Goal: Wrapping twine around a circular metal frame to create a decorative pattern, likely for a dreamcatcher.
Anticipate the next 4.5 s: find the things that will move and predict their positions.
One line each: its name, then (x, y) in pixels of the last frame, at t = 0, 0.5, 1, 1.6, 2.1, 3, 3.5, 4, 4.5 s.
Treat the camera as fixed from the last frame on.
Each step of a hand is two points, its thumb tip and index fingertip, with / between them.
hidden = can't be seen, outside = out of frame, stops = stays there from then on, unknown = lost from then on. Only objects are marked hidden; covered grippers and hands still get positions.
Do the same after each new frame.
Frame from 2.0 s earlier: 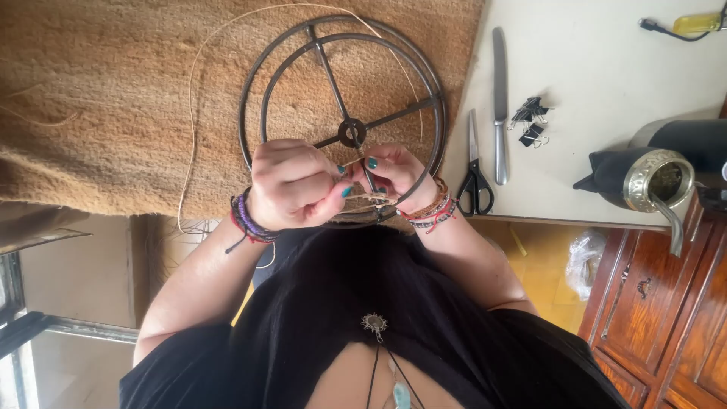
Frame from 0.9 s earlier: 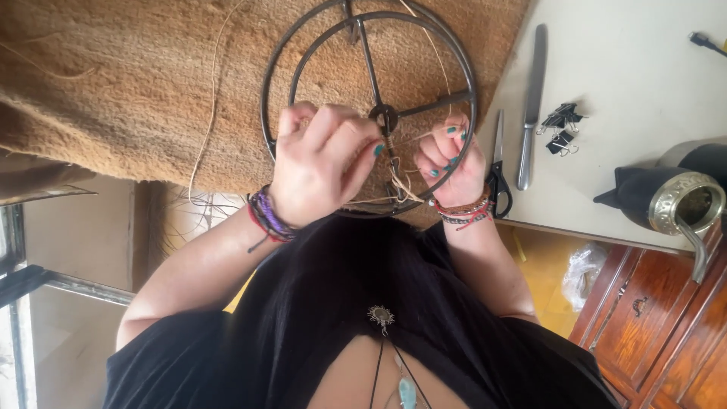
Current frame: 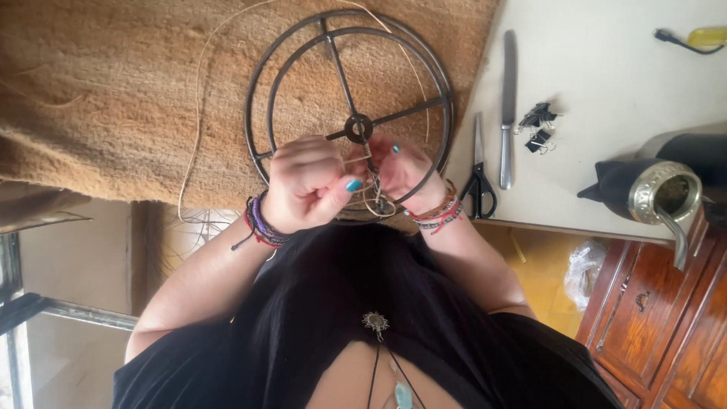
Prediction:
tan twine strand: (370, 182) (372, 185) (379, 203) (382, 197) (382, 208) (381, 203) stops
left hand: (353, 177)/(318, 200) (349, 172)/(312, 203) (355, 192)/(339, 193) (356, 178)/(362, 167) (398, 176)/(371, 184) (356, 192)/(338, 199) (344, 177)/(333, 175) (349, 191)/(349, 189) (384, 164)/(381, 161)
right hand: (385, 146)/(360, 146) (377, 190)/(369, 201) (379, 187)/(352, 160) (420, 134)/(415, 148) (415, 167)/(405, 183) (373, 178)/(371, 182) (376, 172)/(344, 145) (402, 152)/(388, 161) (413, 166)/(396, 164)

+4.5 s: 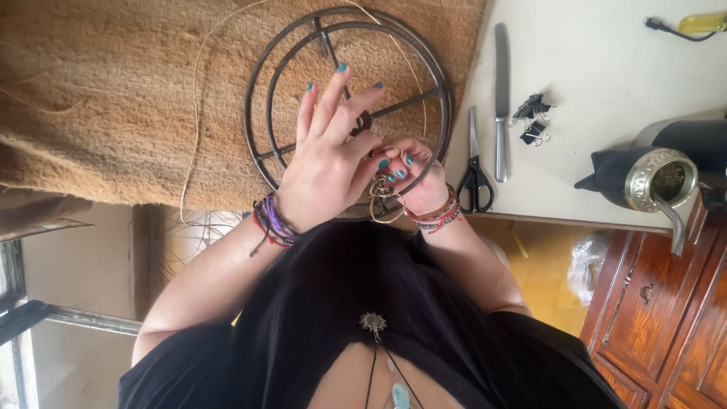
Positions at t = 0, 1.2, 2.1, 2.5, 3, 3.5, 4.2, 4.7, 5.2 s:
circular metal frame: (356, 119) (353, 117) (353, 116) (350, 118) (348, 117) (349, 117) (351, 98) stops
tan twine strand: (383, 193) (372, 187) (375, 186) (377, 187) (378, 185) (376, 186) (360, 178) (400, 180) (388, 203)
black binder clip: (525, 110) (525, 110) (528, 106) (378, 142) (357, 149) (348, 142) stops
left hand: (380, 155)/(377, 152) (353, 167)/(350, 169) (358, 166)/(352, 171) (354, 171)/(349, 174) (354, 174)/(353, 174) (326, 203)/(322, 190) (325, 164)/(331, 151) (340, 178)/(336, 178) (286, 193)/(281, 207)
right hand: (409, 158)/(393, 156) (458, 162)/(452, 161) (537, 119)/(534, 117) (394, 140)/(390, 137) (378, 145)/(374, 146) (415, 175)/(406, 168) (367, 196)/(366, 194) (506, 146)/(512, 179) (480, 177)/(503, 204)

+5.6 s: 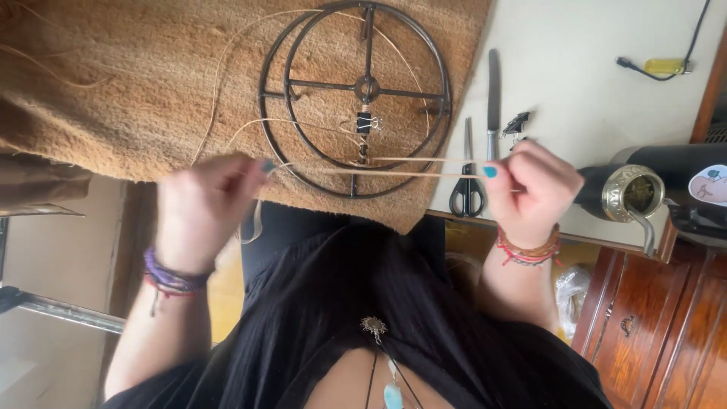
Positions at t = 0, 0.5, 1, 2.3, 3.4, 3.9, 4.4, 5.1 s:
tan twine strand: (381, 173) (365, 177) (373, 180) (342, 180) (366, 167) (385, 196) (379, 191) (350, 157)
left hand: (259, 166)/(257, 181) (269, 165)/(253, 189) (288, 178)/(296, 179) (253, 172)/(248, 178) (343, 154)/(342, 154) (359, 190)/(358, 190) (341, 195)/(349, 186) (204, 144)/(198, 156)
right hand: (488, 162)/(508, 194) (455, 174)/(471, 190) (448, 186)/(457, 185) (407, 199)/(403, 187) (370, 174)/(380, 172) (405, 196)/(423, 198) (395, 196)/(420, 192) (451, 174)/(464, 176)

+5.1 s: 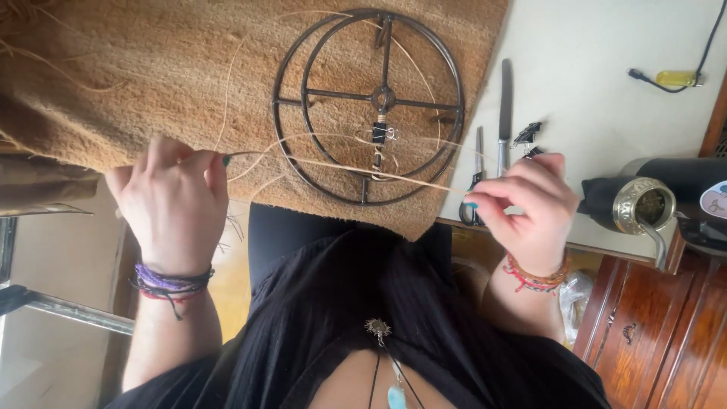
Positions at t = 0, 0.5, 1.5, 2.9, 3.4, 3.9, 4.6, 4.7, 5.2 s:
tan twine strand: (363, 170) (383, 182) (358, 210) (413, 182) (380, 235) (356, 230) (377, 193) (360, 185) (363, 183)
left hand: (218, 155)/(212, 167) (234, 172)/(228, 176) (284, 174)/(286, 172) (379, 190)/(391, 167) (353, 217)/(384, 186) (306, 209)/(333, 164) (300, 186)/(314, 187) (241, 167)/(232, 175) (262, 163)/(273, 154)
right hand: (465, 191)/(478, 192) (481, 204)/(481, 205) (410, 215)/(417, 215) (451, 186)/(461, 195) (388, 226)/(419, 220) (374, 218)/(400, 220) (417, 209)/(437, 210) (436, 206)/(447, 210) (430, 209)/(441, 211)

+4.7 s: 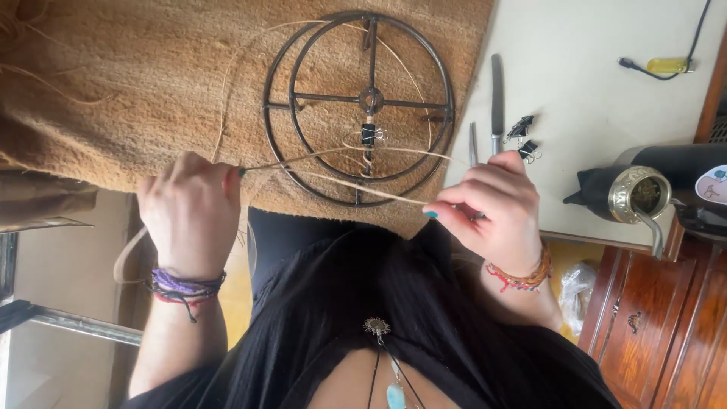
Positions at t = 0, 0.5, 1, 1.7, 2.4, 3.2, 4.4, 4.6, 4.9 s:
tan twine strand: (352, 185) (355, 184) (371, 207) (376, 177) (373, 170) (400, 196) (354, 169) (360, 178) (382, 201)
left hand: (234, 172)/(225, 180) (254, 168)/(265, 158) (338, 220)/(368, 193) (372, 179)/(373, 168) (368, 167)/(361, 163) (328, 191)/(323, 200) (382, 244)/(396, 206) (253, 178)/(254, 181) (332, 202)/(342, 201)
right hand: (428, 203)/(440, 207) (422, 206)/(433, 208) (379, 221)/(401, 218) (397, 198)/(392, 174) (374, 166)/(376, 166) (480, 194)/(490, 199) (376, 217)/(405, 219) (446, 193)/(461, 202) (407, 202)/(419, 206)

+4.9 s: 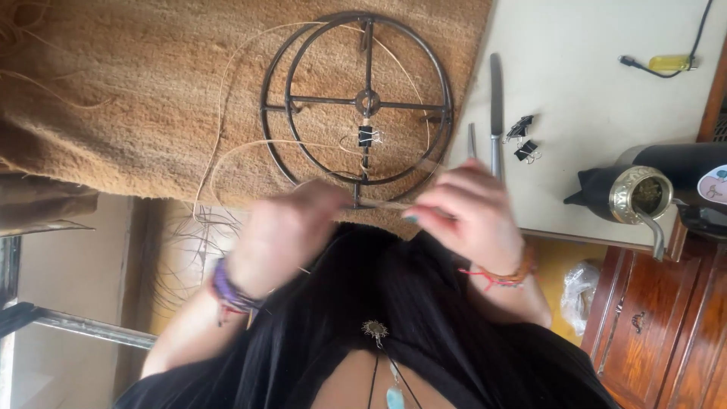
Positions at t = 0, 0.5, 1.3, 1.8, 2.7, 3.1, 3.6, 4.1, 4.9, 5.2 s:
tan twine strand: (381, 204) (366, 199) (346, 177) (352, 170) (368, 184) (394, 175) (385, 199) (362, 188) (363, 187) (361, 176)
left hand: (330, 206)/(340, 205) (297, 205)/(307, 190) (320, 221)/(321, 228) (324, 167)/(315, 170) (365, 187)/(360, 182) (343, 171)/(336, 170) (308, 191)/(301, 195) (260, 164)/(271, 162) (262, 186)/(268, 183) (382, 237)/(394, 209)
right hand: (405, 206)/(417, 210) (431, 204)/(430, 201) (387, 231)/(380, 221) (371, 178)/(378, 176) (371, 194)/(378, 192) (454, 172)/(464, 184) (460, 190)/(473, 199) (426, 204)/(447, 206) (442, 201)/(445, 202) (379, 221)/(395, 224)

